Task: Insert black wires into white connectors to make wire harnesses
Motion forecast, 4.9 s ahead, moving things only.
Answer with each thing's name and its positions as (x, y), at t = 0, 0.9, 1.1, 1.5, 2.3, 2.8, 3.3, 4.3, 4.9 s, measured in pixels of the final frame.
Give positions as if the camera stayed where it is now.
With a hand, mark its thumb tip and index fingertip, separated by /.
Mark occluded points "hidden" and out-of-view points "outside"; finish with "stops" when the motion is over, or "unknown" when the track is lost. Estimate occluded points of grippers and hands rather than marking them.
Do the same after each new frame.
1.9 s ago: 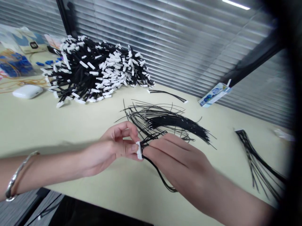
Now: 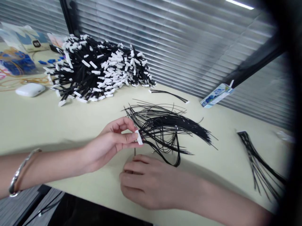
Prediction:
white connector with black wires attached: (139, 137) (140, 139) (140, 142) (140, 145) (140, 145) (140, 147) (143, 164) (145, 171) (146, 161)
thin black wire: (135, 153) (181, 173) (158, 165) (158, 171) (157, 172) (155, 173) hidden hidden hidden
thin black wire: hidden hidden hidden hidden hidden hidden hidden (150, 139) (175, 158)
left hand: (139, 136)/(136, 130) (139, 138)/(136, 132) (140, 140)/(135, 132) (140, 143)/(133, 135) (141, 142)/(133, 135) (140, 144)/(132, 137) (146, 162)/(145, 152) (149, 168)/(148, 160) (148, 157)/(147, 150)
right hand: (134, 182)/(131, 188) (144, 217)/(141, 224) (178, 156)/(156, 162) (169, 154)/(155, 154) (168, 156)/(155, 163) (161, 158)/(150, 163) (152, 136)/(154, 137) (157, 141)/(156, 145) (173, 115)/(172, 113)

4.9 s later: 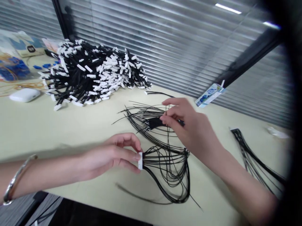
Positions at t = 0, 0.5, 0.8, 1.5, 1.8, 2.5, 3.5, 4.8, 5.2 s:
white connector with black wires attached: (141, 161) (139, 156) (137, 154) (137, 155) (137, 155) (138, 168) (138, 177) (138, 171) (137, 160)
thin black wire: (168, 157) (184, 196) (181, 210) (184, 210) (182, 213) (184, 201) hidden hidden hidden
thin black wires with metal tips: hidden hidden hidden hidden hidden hidden hidden (145, 130) (164, 169)
left hand: (142, 157)/(141, 150) (141, 151)/(137, 145) (138, 149)/(133, 142) (137, 151)/(130, 144) (136, 153)/(130, 145) (141, 167)/(137, 155) (140, 180)/(138, 166) (140, 169)/(138, 159) (139, 157)/(135, 148)
right hand: (166, 115)/(164, 114) (187, 139)/(169, 135) (160, 163)/(149, 165) (164, 156)/(153, 163) (161, 157)/(149, 163) (154, 156)/(154, 167) (155, 129)/(150, 131) (165, 127)/(149, 127) (180, 140)/(147, 134)

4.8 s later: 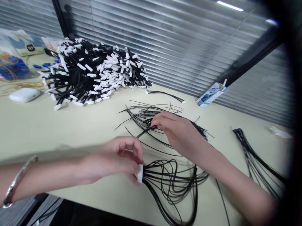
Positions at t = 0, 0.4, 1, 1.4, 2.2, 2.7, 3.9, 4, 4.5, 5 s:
white connector with black wires attached: (141, 173) (140, 161) (140, 159) (136, 152) (135, 153) (136, 153) (138, 154) stops
thin black wires with metal tips: (147, 130) (168, 171) (172, 196) (189, 197) (177, 189) (174, 188) (167, 185) (167, 186) (161, 173) (157, 180)
left hand: (143, 170)/(141, 161) (141, 158)/(138, 150) (142, 153)/(137, 148) (135, 146)/(132, 140) (136, 146)/(132, 141) (137, 149)/(131, 143) (139, 151)/(132, 144) stops
right hand: (168, 127)/(151, 127) (183, 141)/(149, 134) (169, 156)/(148, 151) (165, 161)/(152, 162) (163, 153)/(166, 165) (166, 155)/(165, 167) (159, 149)/(158, 158) (158, 150)/(157, 159) (153, 150)/(154, 158) (154, 151)/(150, 158)

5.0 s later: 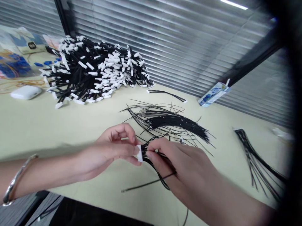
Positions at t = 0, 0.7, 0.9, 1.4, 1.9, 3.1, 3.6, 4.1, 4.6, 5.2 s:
white connector with black wires attached: (140, 153) (140, 148) (140, 147) (141, 151) (141, 152) (140, 147) (139, 145) (138, 146) (138, 146) (139, 148)
thin black wires with metal tips: (158, 180) (155, 162) (159, 159) (163, 167) (164, 168) (165, 174) (163, 177) (181, 188) (180, 187) (177, 192)
left hand: (141, 151)/(133, 144) (141, 144)/(132, 140) (141, 144)/(131, 140) (142, 147)/(133, 142) (141, 150)/(132, 144) (139, 144)/(130, 140) stops
right hand: (155, 151)/(151, 157) (157, 151)/(153, 154) (156, 150)/(153, 151) (161, 156)/(155, 158) (161, 157)/(155, 160) (170, 143)/(159, 151) (162, 146)/(155, 146) (161, 146)/(156, 147) (168, 147)/(155, 147) (167, 150)/(152, 150)

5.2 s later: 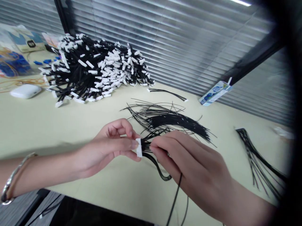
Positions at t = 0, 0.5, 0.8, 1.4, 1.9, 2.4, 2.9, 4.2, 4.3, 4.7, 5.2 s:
white connector with black wires attached: (139, 148) (139, 146) (139, 144) (138, 144) (138, 145) (138, 146) (139, 149) (140, 161) (140, 161) (140, 160) (139, 158)
thin black wires with metal tips: (177, 191) (167, 185) (178, 152) (150, 145) (150, 146) (148, 147) (148, 148) hidden hidden hidden hidden
thin black wire: hidden hidden hidden hidden hidden hidden hidden hidden hidden (148, 128) (199, 173)
left hand: (138, 143)/(130, 138) (139, 142)/(131, 137) (138, 139)/(130, 136) (137, 140)/(131, 137) (137, 140)/(131, 136) (138, 140)/(131, 138) (139, 144)/(132, 140) (144, 158)/(140, 153) (144, 157)/(140, 152) (144, 156)/(140, 152) (143, 154)/(139, 150)
right hand: (167, 149)/(152, 150) (165, 146)/(155, 152) (170, 139)/(166, 120) (166, 150)/(157, 153) (168, 149)/(156, 151) (157, 150)/(157, 158) (159, 152)/(159, 164) (156, 128)/(154, 131) (156, 129)/(155, 131) (150, 129)/(149, 131) (156, 122)/(153, 123)

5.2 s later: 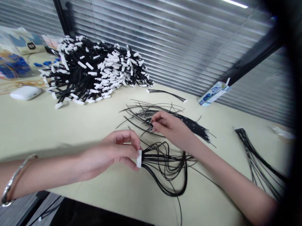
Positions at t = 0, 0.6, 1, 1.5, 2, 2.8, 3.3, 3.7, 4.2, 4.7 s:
white connector with black wires attached: (139, 158) (134, 140) (134, 141) (137, 143) (138, 147) (140, 151) (140, 150) (140, 150) (140, 148) (140, 146)
thin black wire: (198, 173) (192, 145) (193, 144) (180, 146) (176, 153) (176, 155) (175, 153) (175, 154) (170, 153) (168, 162)
left hand: (142, 155)/(139, 150) (133, 135)/(130, 132) (134, 136)/(129, 132) (135, 141)/(129, 137) (136, 143)/(130, 138) (138, 147)/(131, 142) (139, 148)/(132, 141) (139, 147)/(132, 142) (140, 145)/(132, 141) (140, 144)/(130, 141)
right hand: (156, 123)/(153, 124) (172, 145)/(169, 151) (177, 142)/(174, 150) (165, 144)/(161, 146) (167, 150)/(162, 157) (168, 155)/(166, 166) (165, 155)/(162, 166) (163, 154)/(160, 166) (156, 149)/(153, 158) (156, 151)/(149, 155)

